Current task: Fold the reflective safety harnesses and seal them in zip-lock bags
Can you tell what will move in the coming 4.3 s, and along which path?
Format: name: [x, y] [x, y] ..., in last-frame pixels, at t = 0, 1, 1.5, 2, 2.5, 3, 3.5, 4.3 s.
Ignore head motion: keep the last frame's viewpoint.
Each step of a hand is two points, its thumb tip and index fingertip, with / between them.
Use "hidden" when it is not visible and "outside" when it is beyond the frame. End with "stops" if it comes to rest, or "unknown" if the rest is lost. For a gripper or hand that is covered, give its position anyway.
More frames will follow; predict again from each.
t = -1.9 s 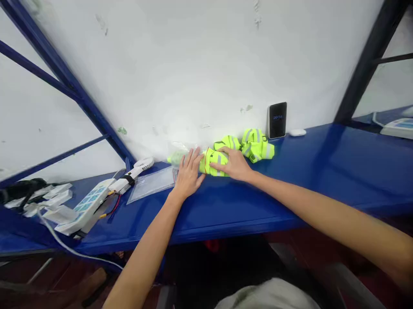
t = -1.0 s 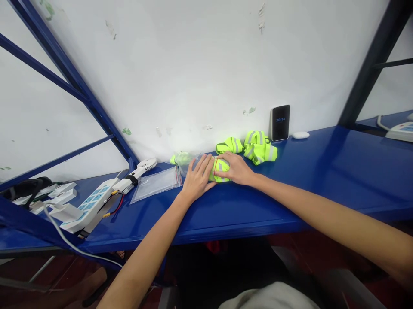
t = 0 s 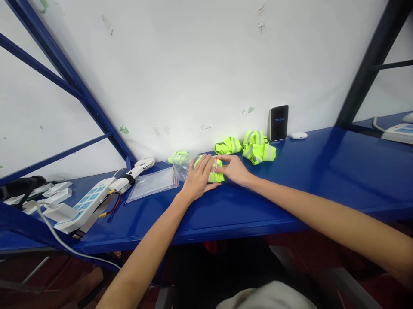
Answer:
neon yellow reflective harness: [212, 170] [207, 168] [208, 167] [204, 166] [209, 188] [218, 201] stops
clear zip-lock bag: [201, 169] [204, 167] [206, 167] [207, 166] [209, 186] [216, 199] stops
left hand: [221, 184]/[216, 159] [187, 161]/[183, 152] [192, 165]/[187, 154] [186, 161]/[180, 152] [183, 157]/[194, 160] [207, 169]/[209, 170] [214, 183]/[214, 175] [208, 173]/[208, 175]
right hand: [214, 170]/[210, 160] [214, 168]/[207, 161] [218, 166]/[213, 163] [221, 160]/[216, 168] [223, 157]/[220, 167] [218, 168]/[213, 167] [217, 180]/[219, 177] [214, 176]/[215, 177]

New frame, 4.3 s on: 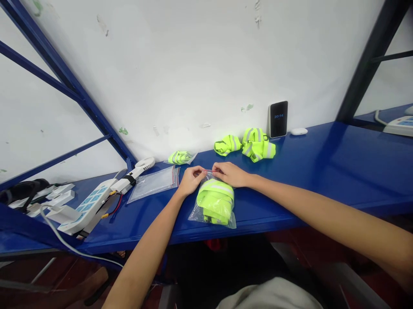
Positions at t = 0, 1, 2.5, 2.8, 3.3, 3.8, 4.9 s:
neon yellow reflective harness: [216, 202] [216, 200] [217, 202] [217, 202] [216, 207] [187, 151] [199, 155]
clear zip-lock bag: [214, 199] [214, 199] [215, 202] [215, 201] [216, 205] [189, 151] [201, 156]
left hand: [208, 172]/[208, 174] [210, 172]/[210, 175] [214, 176]/[211, 179] [212, 175]/[210, 178] [215, 176]/[213, 179] [197, 158]/[205, 167] [202, 172]/[200, 165]
right hand: [214, 174]/[214, 176] [213, 173]/[214, 175] [214, 176]/[218, 180] [221, 176]/[224, 179] [237, 184]/[246, 186] [215, 133]/[210, 132] [219, 165]/[207, 154]

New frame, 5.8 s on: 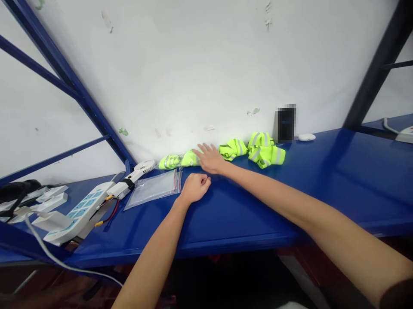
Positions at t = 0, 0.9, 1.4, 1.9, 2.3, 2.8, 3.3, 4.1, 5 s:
neon yellow reflective harness: [233, 149] [205, 183] [221, 188] [228, 190] [229, 195] [244, 226] [229, 233] [230, 233] [240, 239]
left hand: [210, 179]/[201, 186] [205, 174]/[203, 167] [214, 186]/[213, 171] [209, 177]/[211, 166] [216, 183]/[204, 157] [208, 168]/[209, 167] [200, 165]/[199, 164] [208, 172]/[204, 161] [212, 177]/[212, 173]
right hand: [202, 159]/[195, 148] [224, 176]/[211, 168] [236, 153]/[234, 151] [226, 178]/[216, 168] [225, 160]/[222, 160] [224, 161]/[221, 172] [225, 181]/[211, 167] [222, 161]/[218, 167] [220, 165]/[219, 168]

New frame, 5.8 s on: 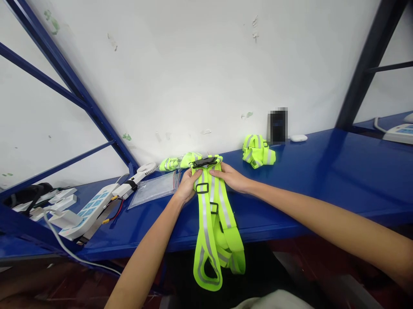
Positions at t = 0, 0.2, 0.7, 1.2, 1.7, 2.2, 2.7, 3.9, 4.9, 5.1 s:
neon yellow reflective harness: [216, 218] [217, 218] [216, 219] [218, 219] [220, 209] [223, 212] [224, 216] [219, 212] [225, 215] [225, 215]
left hand: [204, 171]/[205, 168] [202, 169]/[204, 168] [205, 173]/[204, 168] [209, 177]/[208, 173] [213, 162]/[210, 157] [213, 157]/[210, 163] [216, 168]/[214, 165] [201, 159]/[211, 161] [219, 169]/[219, 166] [208, 161]/[218, 163]
right hand: [209, 172]/[207, 167] [211, 169]/[210, 171] [213, 168]/[210, 169] [214, 173]/[213, 158] [223, 160]/[217, 140] [220, 156]/[220, 152] [220, 164]/[221, 151] [218, 163]/[214, 150] [226, 161]/[221, 157] [224, 164]/[220, 162]

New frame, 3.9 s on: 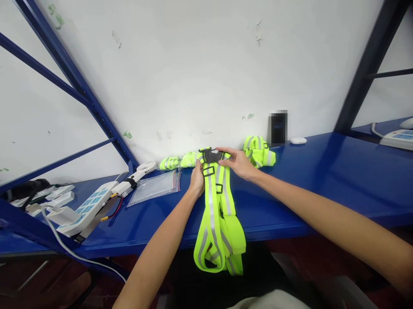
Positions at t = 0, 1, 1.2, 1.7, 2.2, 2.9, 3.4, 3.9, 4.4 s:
neon yellow reflective harness: [219, 211] [225, 215] [225, 214] [225, 212] [227, 211] [226, 209] stops
left hand: [202, 158]/[212, 160] [219, 168]/[220, 166] [209, 160]/[218, 163] [215, 165]/[215, 160] [214, 167]/[210, 159] [211, 163]/[218, 164] [217, 170]/[223, 167] [221, 174]/[221, 169] [224, 176]/[223, 173]
right hand: [219, 162]/[214, 149] [226, 161]/[222, 157] [224, 164]/[221, 162] [221, 162]/[219, 156] [220, 164]/[219, 154] [223, 158]/[224, 147] [227, 153]/[229, 143] stops

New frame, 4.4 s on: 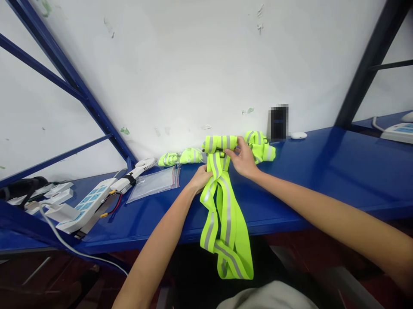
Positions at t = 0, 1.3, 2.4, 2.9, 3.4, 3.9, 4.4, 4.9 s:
neon yellow reflective harness: [224, 203] [223, 202] [219, 173] [217, 183] [217, 173] [211, 154] [228, 146] [225, 149]
left hand: [224, 172]/[223, 169] [216, 169]/[216, 160] [226, 172]/[227, 175] [222, 171]/[225, 170] [196, 155]/[214, 156] [207, 145]/[218, 147] [207, 155]/[233, 164] [229, 169]/[230, 172]
right hand: [225, 148]/[227, 140] [216, 167]/[214, 153] [229, 146]/[235, 133] [235, 160]/[222, 153] [227, 166]/[217, 160] [221, 175]/[214, 170] [229, 146]/[229, 137] [228, 151]/[228, 142]

